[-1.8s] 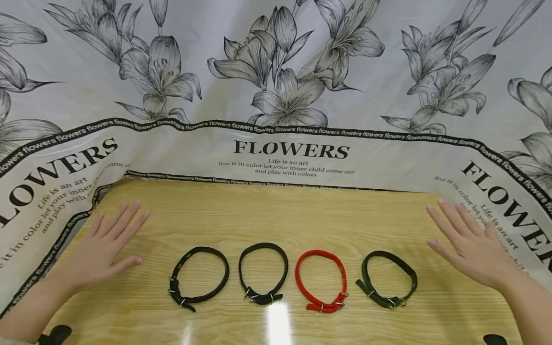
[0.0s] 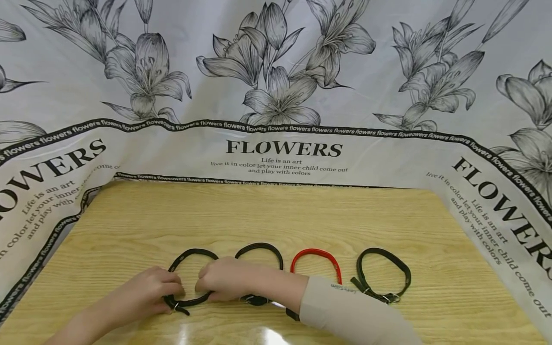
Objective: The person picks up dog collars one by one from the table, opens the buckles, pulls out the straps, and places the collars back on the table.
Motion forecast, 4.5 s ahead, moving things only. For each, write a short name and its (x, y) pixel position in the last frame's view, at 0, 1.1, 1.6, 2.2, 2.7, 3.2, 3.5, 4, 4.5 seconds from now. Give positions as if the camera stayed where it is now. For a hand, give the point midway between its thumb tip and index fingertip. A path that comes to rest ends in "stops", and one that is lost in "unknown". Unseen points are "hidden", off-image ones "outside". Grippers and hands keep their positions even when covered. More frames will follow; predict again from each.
black dog collar: (191, 279) (199, 262) (218, 245) (242, 242) (256, 240) (263, 243) (264, 246) stops
left hand: (189, 305) (193, 284) (213, 255) (235, 244) (249, 238) (258, 237) (263, 239) (264, 239) (263, 232)
right hand: (215, 296) (222, 275) (241, 255) (266, 243) (282, 239) (274, 232) (266, 234) (268, 235) (274, 228)

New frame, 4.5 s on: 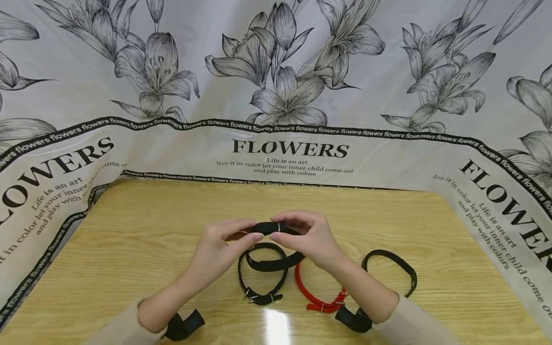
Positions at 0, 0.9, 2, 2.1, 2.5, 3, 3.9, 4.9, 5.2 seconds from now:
black dog collar: (273, 246) (269, 248) (259, 235) (259, 235) (256, 242) (260, 240) (264, 245) (272, 240) (273, 239)
right hand: (281, 228) (283, 225) (285, 213) (287, 213) (289, 215) (302, 213) (293, 231) stops

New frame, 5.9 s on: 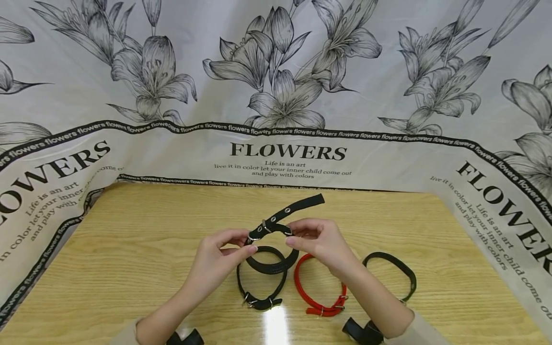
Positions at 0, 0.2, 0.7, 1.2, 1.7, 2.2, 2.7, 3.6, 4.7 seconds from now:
black dog collar: (272, 242) (272, 243) (271, 243) (274, 242) (276, 243) (279, 244) (277, 245) (281, 249) (282, 250)
left hand: (263, 241) (264, 241) (264, 240) (264, 239) (265, 241) (269, 245) (271, 243) (274, 246) (269, 251)
right hand: (294, 235) (294, 236) (293, 237) (297, 233) (303, 231) (305, 231) (299, 236) (293, 234) (305, 235)

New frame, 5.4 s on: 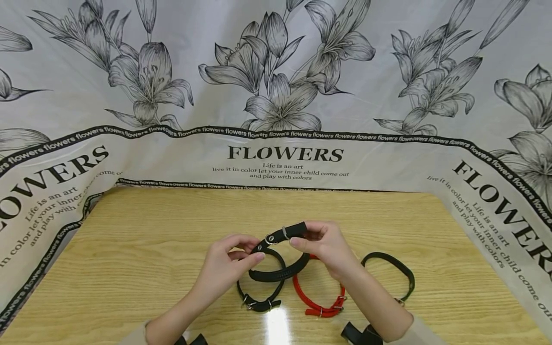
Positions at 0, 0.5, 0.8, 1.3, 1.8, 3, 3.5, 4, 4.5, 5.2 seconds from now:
black dog collar: (279, 253) (276, 253) (276, 254) (273, 254) (275, 258) (282, 255) (280, 254) (281, 248) (280, 252) (277, 227)
left hand: (272, 249) (275, 249) (273, 250) (267, 251) (271, 252) (291, 248) (287, 248) (277, 244) (261, 225) (221, 195)
right hand: (297, 238) (296, 242) (298, 242) (303, 240) (297, 241) (291, 249) (296, 247) (305, 242) (318, 228) (346, 197)

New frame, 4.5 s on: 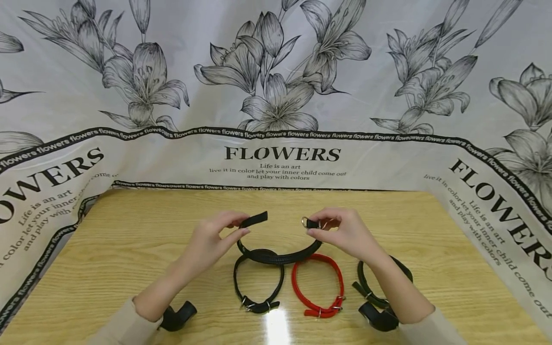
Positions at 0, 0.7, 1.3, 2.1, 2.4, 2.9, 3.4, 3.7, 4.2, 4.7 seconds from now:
black dog collar: (278, 253) (274, 228) (278, 207) (278, 199) stops
left hand: (259, 226) (218, 197) (215, 200) (221, 194) (223, 194) (224, 197) (218, 197) (208, 196) (215, 203) (249, 264)
right hand: (316, 228) (344, 197) (363, 183) (357, 187) (352, 189) (354, 195) (361, 198) (365, 191) (356, 190) (318, 233)

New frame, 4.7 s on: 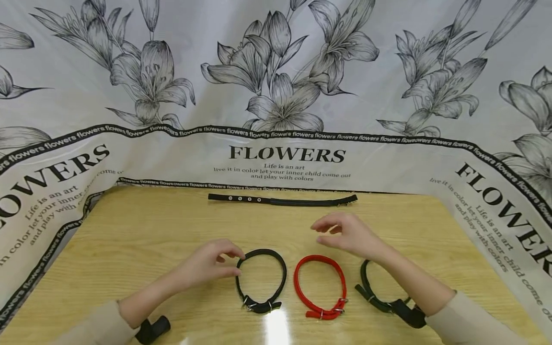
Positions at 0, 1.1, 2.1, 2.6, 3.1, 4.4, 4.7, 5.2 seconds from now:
black dog collar: (261, 281) (260, 280) (266, 264) (269, 260) (270, 258) (276, 260) (277, 261) (276, 264)
left hand: (251, 264) (271, 311) (273, 275) (275, 263) (276, 256) (276, 246) (274, 241) (271, 238)
right hand: (322, 234) (276, 306) (279, 274) (281, 262) (280, 258) (283, 246) (284, 243) (283, 240)

